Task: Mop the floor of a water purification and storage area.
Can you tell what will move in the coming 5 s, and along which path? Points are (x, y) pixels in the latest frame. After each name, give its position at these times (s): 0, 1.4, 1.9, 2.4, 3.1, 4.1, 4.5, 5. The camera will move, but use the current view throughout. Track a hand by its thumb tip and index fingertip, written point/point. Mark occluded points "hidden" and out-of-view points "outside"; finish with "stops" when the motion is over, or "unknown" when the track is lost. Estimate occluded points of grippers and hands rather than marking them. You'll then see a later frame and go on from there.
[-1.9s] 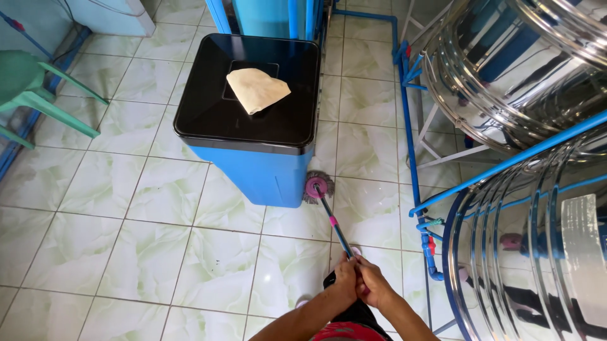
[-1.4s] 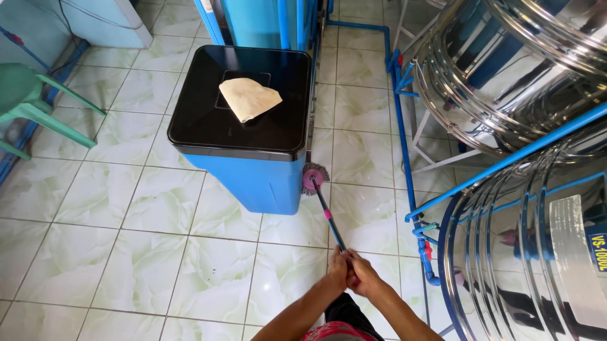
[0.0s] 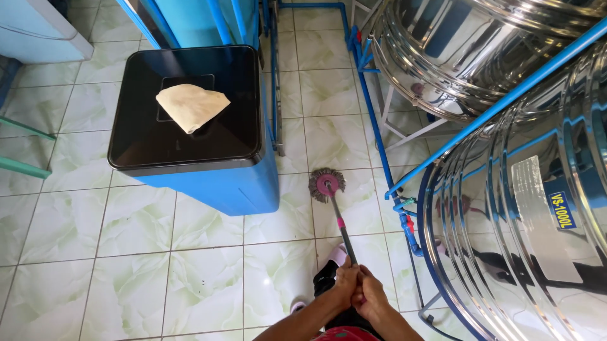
pink and gray spin mop: (340, 223) (364, 238) (375, 199) (369, 233) (385, 205) (344, 205) (356, 199) (369, 171)
left hand: (356, 264)/(359, 264) (360, 286)/(359, 281) (370, 233)/(371, 238) (355, 271)/(358, 266) (373, 239)/(370, 245) (341, 250)/(344, 260) (358, 238)/(359, 249) (366, 210)/(364, 208)
right hand: (359, 271)/(357, 264) (362, 294)/(362, 285) (371, 239)/(370, 236) (355, 278)/(355, 272) (368, 244)/(368, 248) (343, 255)/(339, 250) (362, 239)/(359, 240) (370, 210)/(368, 210)

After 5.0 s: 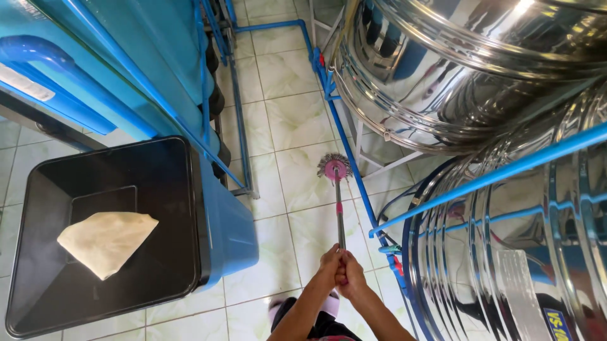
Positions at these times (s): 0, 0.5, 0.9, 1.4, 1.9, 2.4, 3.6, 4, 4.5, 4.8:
pink and gray spin mop: (340, 207) (336, 188) (335, 164) (313, 179) (279, 211) (296, 233) (285, 329) (273, 286) outside (309, 324)
left hand: (341, 251)/(339, 245) (335, 233)/(334, 227) (331, 206)/(330, 203) (319, 225)/(319, 220) (303, 253)/(301, 247) (312, 275)/(312, 269) outside (297, 315)/(294, 304) outside outside
right hand: (344, 253)/(341, 255) (339, 235)/(339, 234) (334, 205)/(333, 203) (322, 223)/(319, 221) (305, 255)/(301, 255) (316, 282)/(315, 273) outside (298, 323)/(298, 324) outside outside

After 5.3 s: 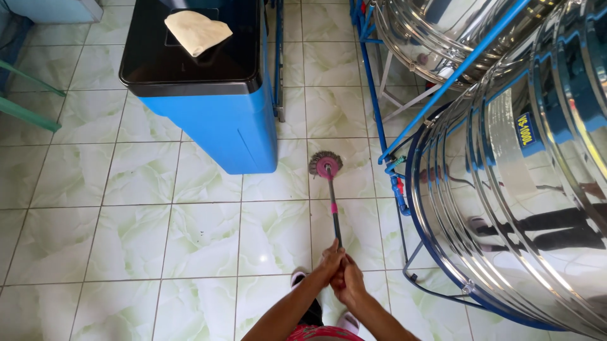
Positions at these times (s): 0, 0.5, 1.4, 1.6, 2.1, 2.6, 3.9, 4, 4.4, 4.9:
pink and gray spin mop: (334, 207) (362, 231) (383, 251) (386, 227) (390, 271) (389, 229) (371, 247) (373, 266) (375, 295) (387, 259)
left hand: (343, 248)/(337, 239) (371, 273)/(364, 262) (388, 303)/(378, 286) (384, 271)/(377, 258) (391, 332)/(382, 312) (382, 277)/(377, 262) (363, 300)/(373, 309) (365, 320)/(377, 327) outside (376, 304)/(381, 311)
right hand: (343, 257)/(340, 250) (375, 284)/(371, 277) (389, 312)/(381, 307) (383, 277)/(379, 279) (391, 340)/(382, 330) (384, 284)/(377, 287) (369, 280)/(372, 275) (363, 294)/(366, 289) (362, 325)/(361, 327) (374, 285)/(378, 285)

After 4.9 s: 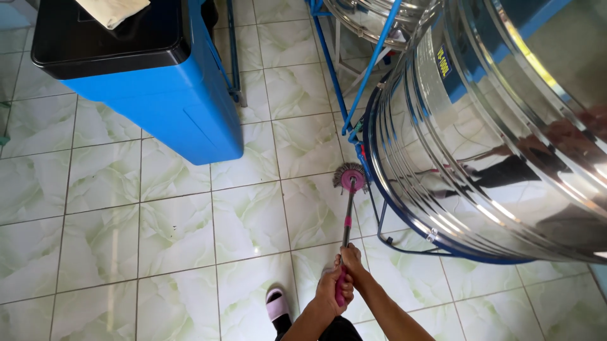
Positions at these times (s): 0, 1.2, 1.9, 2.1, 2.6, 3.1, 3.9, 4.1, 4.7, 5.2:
pink and gray spin mop: (348, 222) (339, 277) (336, 252) (312, 266) (275, 232) (282, 238) (283, 195) (290, 189) (288, 172) (280, 190)
left hand: (339, 264)/(344, 270) (330, 326)/(334, 332) (320, 299)/(325, 307) (303, 325)/(309, 327) (284, 278)/(289, 279) (299, 278)/(304, 279) (296, 241)/(304, 240) (294, 235)/(300, 236) (314, 190)/(317, 202) (299, 208)/(306, 215)
right hand: (339, 249)/(343, 248) (329, 300)/(330, 305) (326, 277)/(327, 281) (306, 292)/(308, 297) (280, 255)/(281, 258) (290, 257)/(294, 263) (300, 230)/(300, 235) (311, 227)/(314, 226) (322, 195)/(317, 200) (302, 212)/(300, 217)

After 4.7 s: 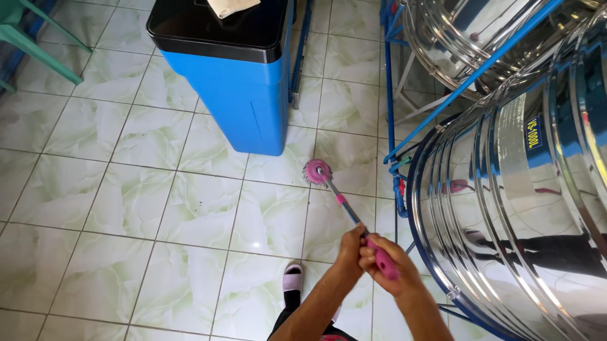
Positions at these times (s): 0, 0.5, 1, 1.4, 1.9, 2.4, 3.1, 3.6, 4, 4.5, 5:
pink and gray spin mop: (340, 200) (325, 214) (324, 191) (326, 166) (326, 218) (321, 161) (306, 230) (293, 243) (271, 201) (266, 226) (251, 232)
left hand: (359, 224)/(359, 238) (336, 236)/(342, 246) (335, 215)/(342, 223) (328, 194)/(325, 190) (340, 255)/(344, 264) (331, 189)/(330, 198) (329, 262)/(335, 275) (324, 261)/(329, 267) (305, 213)/(314, 218) (306, 249)/(317, 256) (286, 237)/(298, 244)
right hand: (372, 235)/(365, 239) (343, 244)/(339, 248) (339, 221)/(341, 221) (330, 195)/(330, 197) (348, 259)/(343, 266) (334, 189)/(332, 195) (336, 273)/(339, 285) (335, 286)/(329, 281) (306, 223)/(303, 226) (308, 257)/(302, 250) (294, 245)/(290, 241)

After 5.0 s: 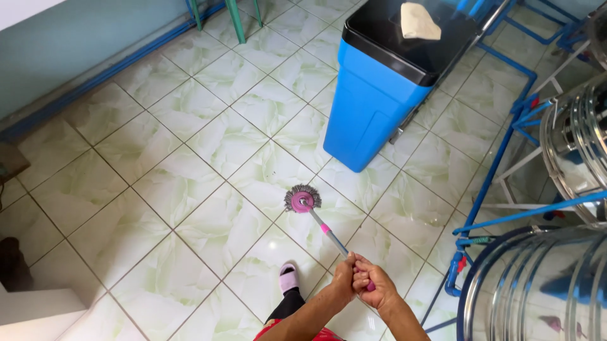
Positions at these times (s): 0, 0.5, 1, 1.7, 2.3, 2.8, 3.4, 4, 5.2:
pink and gray spin mop: (325, 228) (315, 175) (308, 136) (297, 90) (279, 76) (254, 96) (253, 74) (255, 63) (317, 31)
left hand: (350, 252)/(357, 264) (333, 198)/(341, 208) (324, 157)/(319, 160) (311, 109)/(308, 113) (283, 100)/(282, 102) (259, 120)/(259, 123) (255, 92)/(256, 97) (252, 82)/(256, 89) (310, 50)/(310, 57)
right hand: (357, 262)/(355, 256) (337, 203)/(337, 201) (327, 161)/(326, 159) (313, 110)/(313, 107) (282, 96)/(283, 95) (259, 121)/(261, 118) (254, 94)/(255, 92) (252, 88)/(250, 88) (307, 43)/(307, 41)

